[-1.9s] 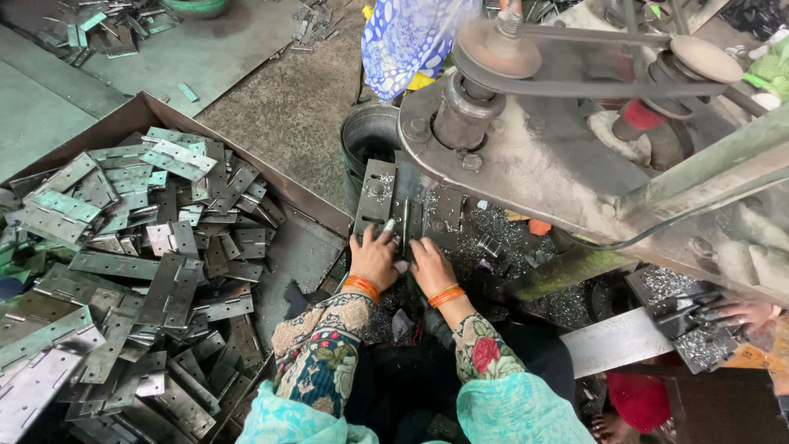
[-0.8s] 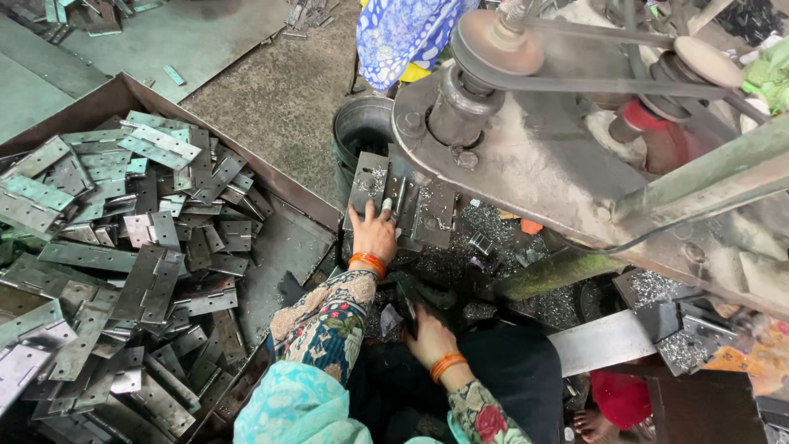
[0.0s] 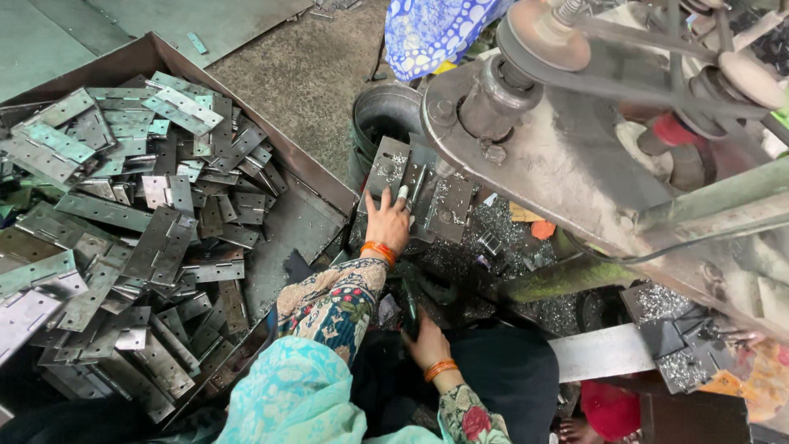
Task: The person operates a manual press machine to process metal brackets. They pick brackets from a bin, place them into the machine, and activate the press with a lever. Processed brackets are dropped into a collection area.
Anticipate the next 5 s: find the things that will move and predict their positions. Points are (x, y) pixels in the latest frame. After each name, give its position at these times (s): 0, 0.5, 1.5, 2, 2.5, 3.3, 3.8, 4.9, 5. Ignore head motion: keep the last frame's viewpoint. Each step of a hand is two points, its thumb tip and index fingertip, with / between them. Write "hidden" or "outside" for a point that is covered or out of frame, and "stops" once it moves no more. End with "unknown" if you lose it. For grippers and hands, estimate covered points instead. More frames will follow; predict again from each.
black press lever handle: (411, 316) (409, 317) (409, 308) (402, 326) (424, 294) (416, 303) (417, 302) (407, 320) (404, 316)
steel hinge bracket: (417, 187) (414, 182) (413, 178) (414, 177) (419, 180) (419, 180) (419, 180) (420, 162) (419, 156)
steel hinge bracket: hidden hidden hidden hidden hidden (289, 213) (414, 230) (407, 207) (410, 202)
left hand: (403, 220)/(403, 212) (407, 215)/(407, 210) (406, 220)/(403, 213) (408, 215)/(406, 203) (353, 218)/(350, 209) (274, 233)/(286, 212) (392, 241)/(413, 234) (398, 236)/(400, 218) (397, 238)/(399, 220)
right hand: (402, 335)/(420, 307) (399, 329)/(417, 298) (402, 324)/(420, 294) (394, 344)/(412, 314) (422, 315)/(431, 297) (409, 322)/(420, 297) (409, 322)/(423, 299) (397, 335)/(416, 304) (395, 335)/(413, 307)

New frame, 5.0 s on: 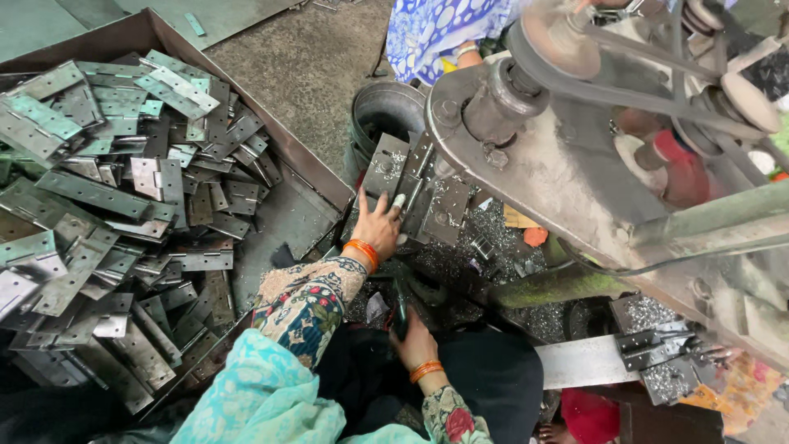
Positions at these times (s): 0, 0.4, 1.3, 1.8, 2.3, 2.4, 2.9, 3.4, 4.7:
black press lever handle: (399, 313) (405, 302) (399, 316) (405, 321) (406, 311) (408, 317) (409, 301) (398, 328) (419, 299)
steel hinge bracket: (411, 200) (408, 192) (416, 181) (415, 179) (408, 191) (413, 190) (411, 184) (416, 188) (402, 233)
left hand: (396, 236)/(399, 217) (400, 224)/(398, 214) (405, 219)/(403, 213) (406, 211)/(401, 204) (394, 216)/(397, 206) (402, 209)/(402, 200) (401, 212)/(403, 196) (404, 211)/(403, 201) (389, 242)/(393, 232)
right hand: (390, 332)/(409, 305) (401, 324)/(415, 294) (389, 334)/(406, 308) (393, 338)/(409, 310) (394, 340)/(413, 303) (391, 339)/(409, 304) (398, 325)/(415, 294) (386, 344)/(407, 312) (402, 311)/(414, 286)

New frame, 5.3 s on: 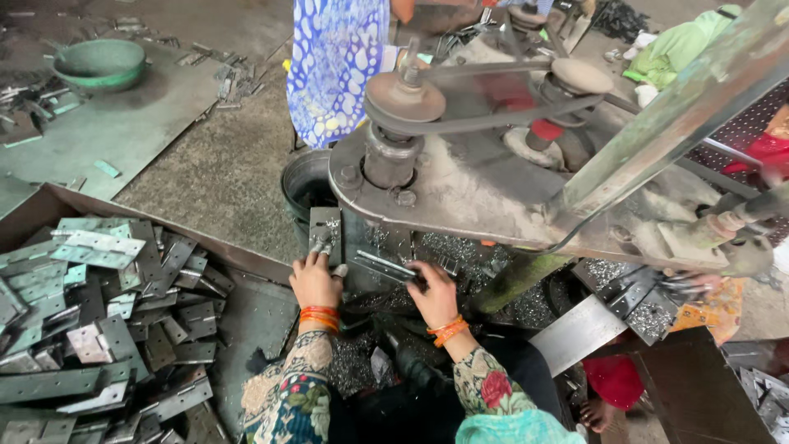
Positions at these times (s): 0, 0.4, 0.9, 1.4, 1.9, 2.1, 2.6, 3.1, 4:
black press lever handle: (419, 368) (419, 368) (399, 356) (396, 341) (394, 335) (397, 350) (396, 335) (396, 351) (399, 339)
steel hinge bracket: (386, 268) (372, 247) (372, 244) (366, 233) (362, 235) (363, 231) (366, 233) (363, 227) (365, 224)
left hand: (343, 268)/(331, 249) (373, 289)/(367, 265) (361, 283)/(365, 268) (362, 265)/(361, 260) (364, 269)/(360, 265) (364, 266)/(361, 262) (368, 265)/(364, 258) stops
right hand: (409, 285)/(412, 267) (385, 295)/(376, 266) (398, 380)/(410, 341) (401, 368)/(407, 329) (399, 356)/(406, 322) (399, 367)/(407, 328) (400, 354)/(407, 319) (398, 368)/(406, 332) (402, 358)/(408, 332)

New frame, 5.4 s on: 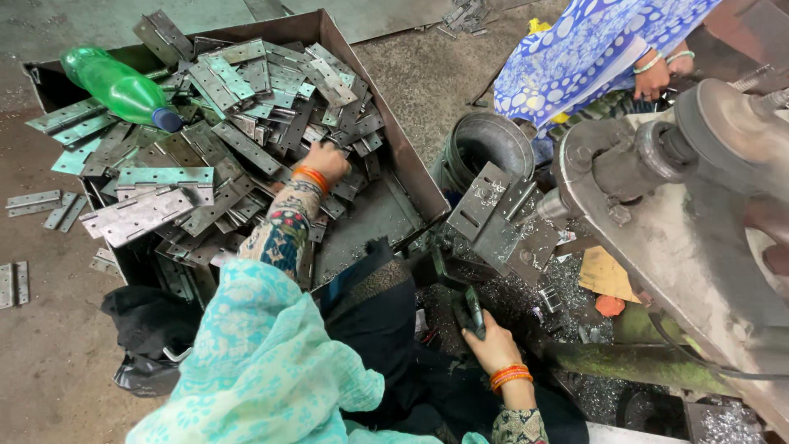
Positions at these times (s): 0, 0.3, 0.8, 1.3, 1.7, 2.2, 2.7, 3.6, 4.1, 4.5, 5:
black press lever handle: (473, 313) (468, 311) (461, 306) (456, 313) (456, 315) (456, 321) (461, 313) (450, 332) (460, 316) (448, 329) (443, 335)
steel hinge bracket: (520, 202) (520, 202) (520, 202) (520, 181) (524, 175) (524, 174) (524, 173) (527, 177) hidden hidden hidden
steel hinge bracket: (341, 141) (421, 217) (491, 225) (489, 218) (491, 210) (496, 211) (494, 212) (496, 220) (499, 211) (497, 213) (504, 204)
left hand: (336, 169)/(338, 169) (409, 207)/(427, 203) (472, 264)/(488, 256) (477, 248)/(479, 242) (472, 249)/(478, 244) (472, 251)/(481, 248) (468, 254)/(483, 250) (476, 253)/(478, 241) (477, 241)/(476, 236) (476, 236)/(480, 225) (482, 234)/(485, 226)
right hand: (464, 333)/(478, 313) (461, 330)/(477, 309) (458, 321)/(475, 307) (450, 330)/(473, 309) (449, 329)/(469, 309) (448, 331)/(468, 312) (455, 329)/(473, 308) (441, 338)/(465, 316) (454, 334)/(469, 314) (438, 340)/(466, 315) (437, 342)/(462, 324)

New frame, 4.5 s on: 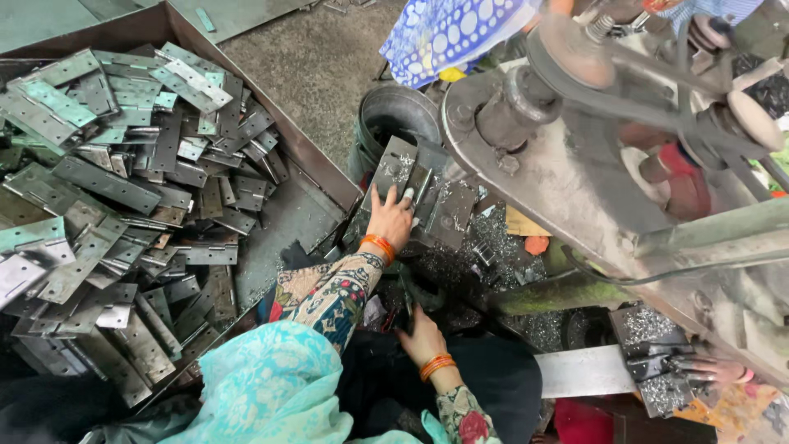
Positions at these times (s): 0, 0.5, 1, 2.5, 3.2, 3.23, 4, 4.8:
black press lever handle: (406, 313) (403, 321) (415, 292) (413, 289) (431, 314) (431, 315) (431, 315) (414, 303)
steel hinge bracket: (422, 189) (427, 178) (428, 172) (421, 191) (422, 236) (425, 238) (418, 202) (421, 199)
left hand: (407, 217)/(409, 205) (413, 214)/(415, 204) (415, 203)/(415, 192) (404, 237)/(398, 231) (399, 242)/(406, 229) (404, 238)/(404, 227) (407, 232)/(402, 218) (405, 228)/(406, 218)
right hand: (396, 328)/(418, 296) (395, 330)/(416, 306) (408, 310)/(422, 285) (408, 307)/(422, 281) (422, 287)/(437, 265) (428, 282)/(443, 260) (412, 249)/(418, 223) (408, 323)/(426, 291)

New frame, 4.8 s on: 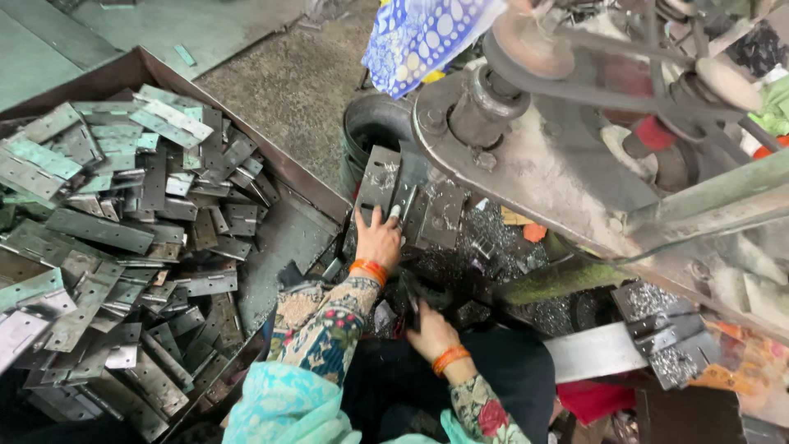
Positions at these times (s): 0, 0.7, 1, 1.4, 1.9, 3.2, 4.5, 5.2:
black press lever handle: (413, 311) (411, 302) (401, 330) (410, 305) (410, 322) (418, 301) (406, 305) (409, 298)
steel hinge bracket: (406, 207) (406, 189) (406, 186) (406, 179) (407, 181) (407, 179) (407, 179) (407, 167)
steel hinge bracket: hidden hidden hidden hidden hidden (283, 289) (406, 224) (400, 212)
left hand: (395, 238)/(395, 228) (399, 220)/(399, 214) (403, 220)/(401, 212) (404, 221)/(399, 212) (408, 219)/(401, 202) (277, 310)/(279, 298) (402, 257)/(394, 241) (399, 255)/(398, 230)
right hand: (410, 331)/(424, 297) (406, 321)/(418, 301) (393, 344)/(410, 317) (410, 323)/(419, 303) (404, 339)/(417, 309) (415, 319)/(423, 299) (403, 321)/(415, 295) (402, 317)/(415, 290)

